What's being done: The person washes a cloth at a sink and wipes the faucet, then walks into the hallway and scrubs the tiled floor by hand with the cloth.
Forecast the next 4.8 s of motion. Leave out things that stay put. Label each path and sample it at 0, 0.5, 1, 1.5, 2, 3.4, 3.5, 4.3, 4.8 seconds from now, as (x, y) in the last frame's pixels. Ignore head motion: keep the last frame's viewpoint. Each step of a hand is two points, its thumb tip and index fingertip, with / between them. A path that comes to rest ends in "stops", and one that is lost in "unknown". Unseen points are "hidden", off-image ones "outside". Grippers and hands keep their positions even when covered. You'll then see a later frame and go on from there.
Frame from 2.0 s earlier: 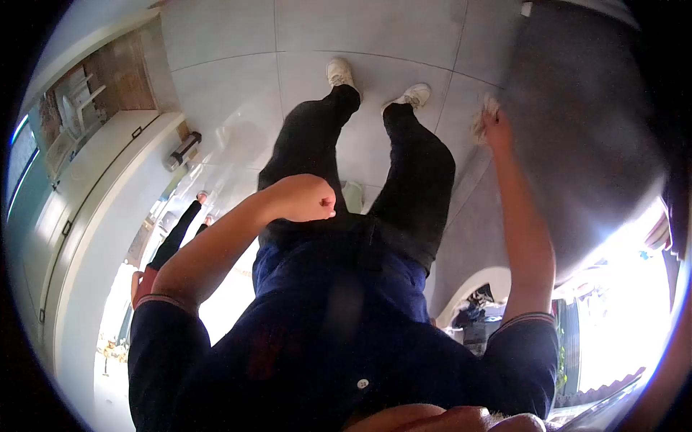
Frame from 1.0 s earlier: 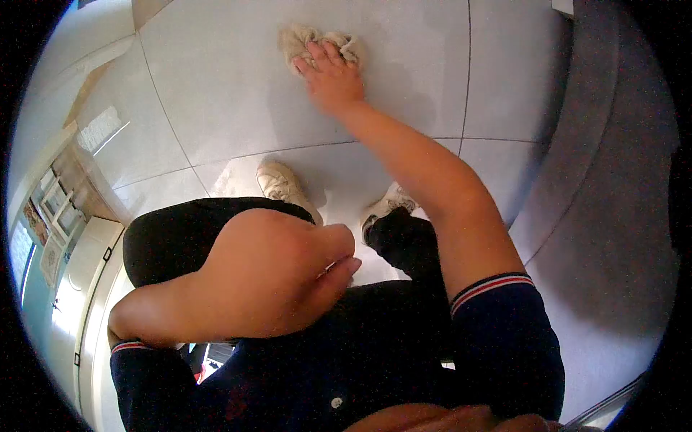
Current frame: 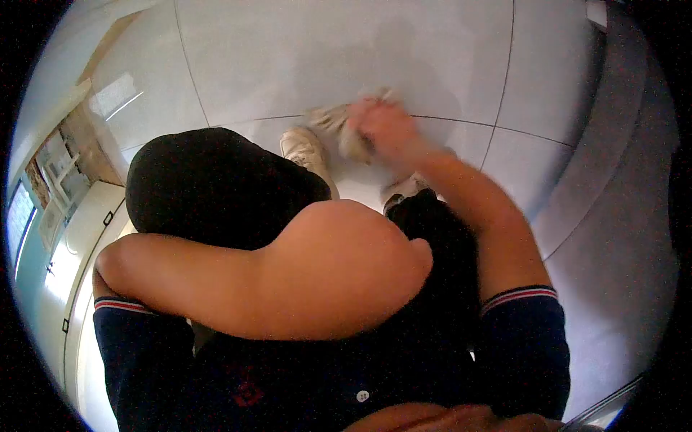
beige cleaning cloth: (351, 124) (398, 55) (481, 59) (400, 44) (485, 85) (488, 101) (406, 90) (536, 142) (388, 82)
left hand: (404, 284)/(383, 262) (430, 272)/(425, 259) (394, 273)/(387, 258) (413, 275)/(410, 258) (390, 282)/(384, 268) (432, 269)/(425, 250) (439, 262)/(430, 244) (448, 220)/(435, 203) (458, 209)/(446, 194)
right hand: (374, 132)/(358, 123) (392, 84)/(398, 72) (499, 69)/(505, 49) (376, 69)/(374, 49) (495, 101)/(497, 81) (453, 112)/(467, 94) (400, 117)/(401, 100) (516, 133)/(527, 143) (401, 112)/(398, 98)

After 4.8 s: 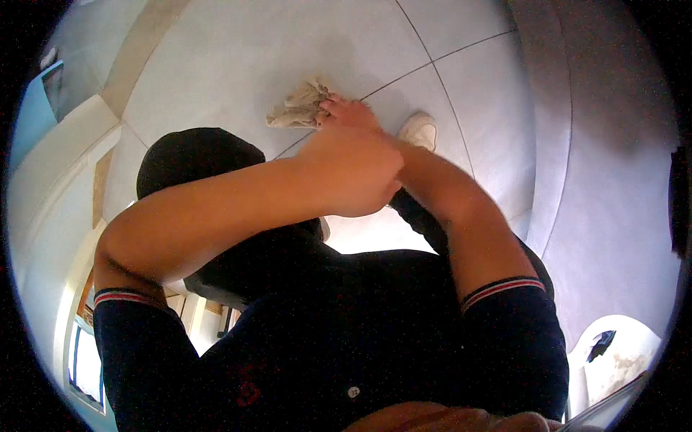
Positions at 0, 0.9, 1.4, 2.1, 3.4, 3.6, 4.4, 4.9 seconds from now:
beige cleaning cloth: (303, 105) (470, 61) outside (310, 126) (426, 218) (434, 170) (485, 137) (509, 221)
left hand: (388, 187)/(367, 179) (313, 167)/(300, 165) (282, 196)/(274, 196) (288, 225)/(280, 227) (419, 304)/(409, 290) (403, 264)/(388, 250) (398, 174)/(388, 171) (416, 172)/(406, 167)
right hand: (331, 122)/(321, 111) (446, 94)/(473, 70) outside (318, 128)/(306, 132) (442, 230)/(445, 210) (446, 187)/(459, 166) (483, 170)/(494, 162) (504, 208)/(506, 212)

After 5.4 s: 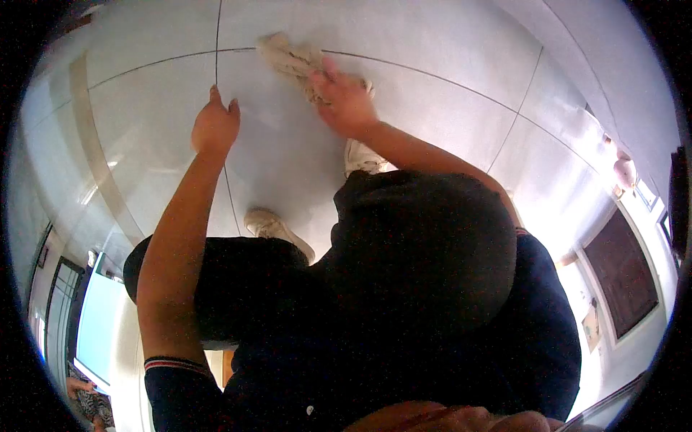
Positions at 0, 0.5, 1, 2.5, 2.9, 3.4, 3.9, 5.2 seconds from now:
left hand: (236, 102)/(214, 88) (264, 117)/(236, 91) stops
right hand: (325, 94)/(317, 68) (447, 48)/(453, 53) (448, 49)/(454, 53) (446, 51)/(448, 57) (455, 48)/(454, 53) (450, 50)/(450, 56) (447, 50)/(447, 57) (454, 47)/(452, 53)

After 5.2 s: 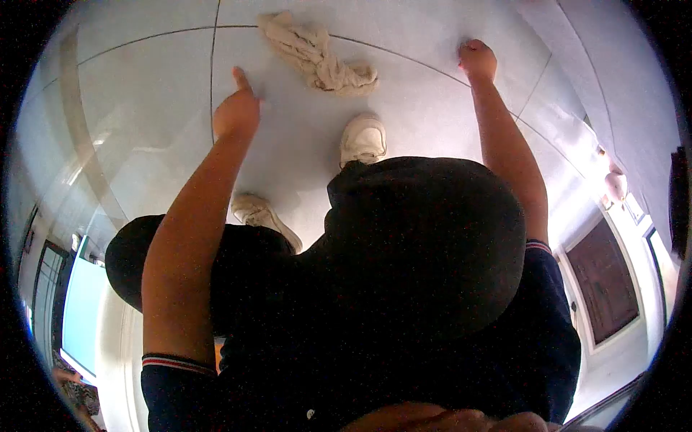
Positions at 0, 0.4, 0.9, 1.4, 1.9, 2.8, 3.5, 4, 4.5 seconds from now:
beige cleaning cloth: (316, 58) (316, 58) (316, 58) (316, 58) (316, 58) (307, 47) (464, 49) (422, 81) (428, 71)
left hand: (257, 100)/(232, 70) (255, 101)/(232, 71) (255, 101)/(231, 72) (261, 94)/(232, 69) (257, 100)/(232, 71) (262, 98)/(236, 70) (270, 95)/(242, 66) (266, 97)/(239, 68) (264, 100)/(242, 71)
right hand: (463, 45)/(461, 51) (462, 42)/(460, 48) (465, 47)/(463, 50) (458, 44)/(458, 47) (446, 61)/(449, 48) (297, 69)/(285, 44) (457, 58)/(471, 54) (442, 76)/(450, 61) (438, 56)/(456, 48)

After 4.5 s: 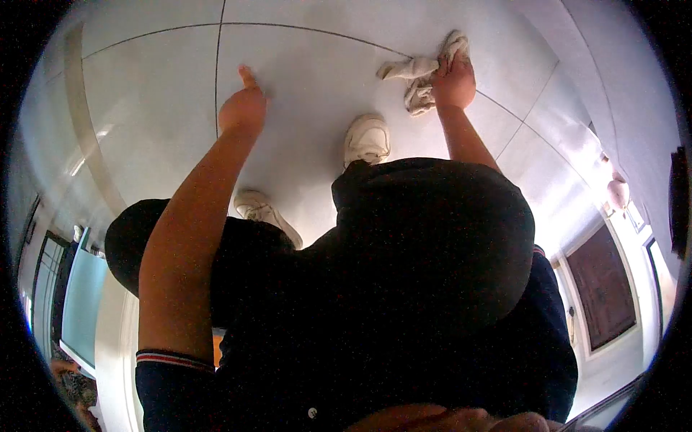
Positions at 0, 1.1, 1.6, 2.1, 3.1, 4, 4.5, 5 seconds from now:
beige cleaning cloth: (429, 71) (421, 66) (452, 75) (414, 53) (447, 85) (452, 88) (459, 86) (437, 66)
left hand: (262, 99)/(239, 70) (268, 96)/(242, 67) (271, 93)/(238, 69) (268, 94)/(239, 66) (253, 105)/(225, 74) (260, 102)/(232, 72) stops
right hand: (439, 56)/(457, 49) (389, 28)/(391, 23) (485, 45)/(495, 43) (412, 57)/(419, 42) (473, 48)/(477, 55) (478, 48)/(478, 56) (491, 53)/(497, 55) (396, 71)/(417, 39)

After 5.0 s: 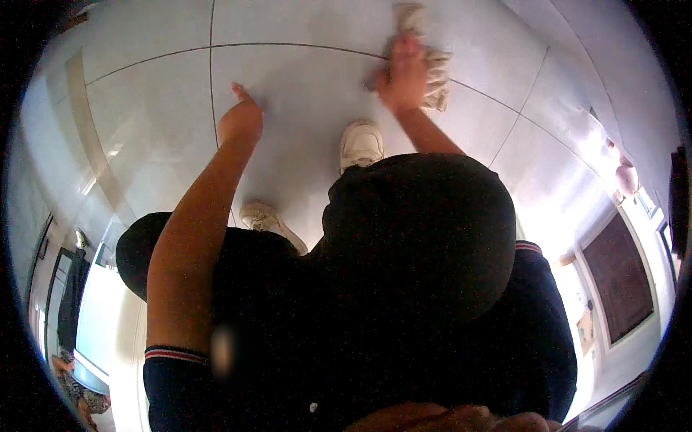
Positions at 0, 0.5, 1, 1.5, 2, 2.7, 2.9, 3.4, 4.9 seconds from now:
beige cleaning cloth: (424, 63) (470, 39) (307, 105) (462, 53) (307, 118) (356, 181) (430, 135) (317, 93) (327, 126)
left hand: (258, 107)/(230, 85) (261, 110)/(231, 88) (255, 112)/(229, 89) (250, 115)/(229, 87) (257, 107)/(232, 86) (262, 117)/(227, 89) (260, 117)/(221, 93) (262, 115)/(223, 89) (270, 117)/(229, 91)
right hand: (383, 71)/(398, 37) (469, 33)/(497, 29) (300, 126)/(281, 116) (453, 70)/(473, 53) (334, 122)/(317, 107) (387, 179)/(390, 160) (441, 145)/(454, 131) (312, 110)/(296, 95) (330, 130)/(340, 103)

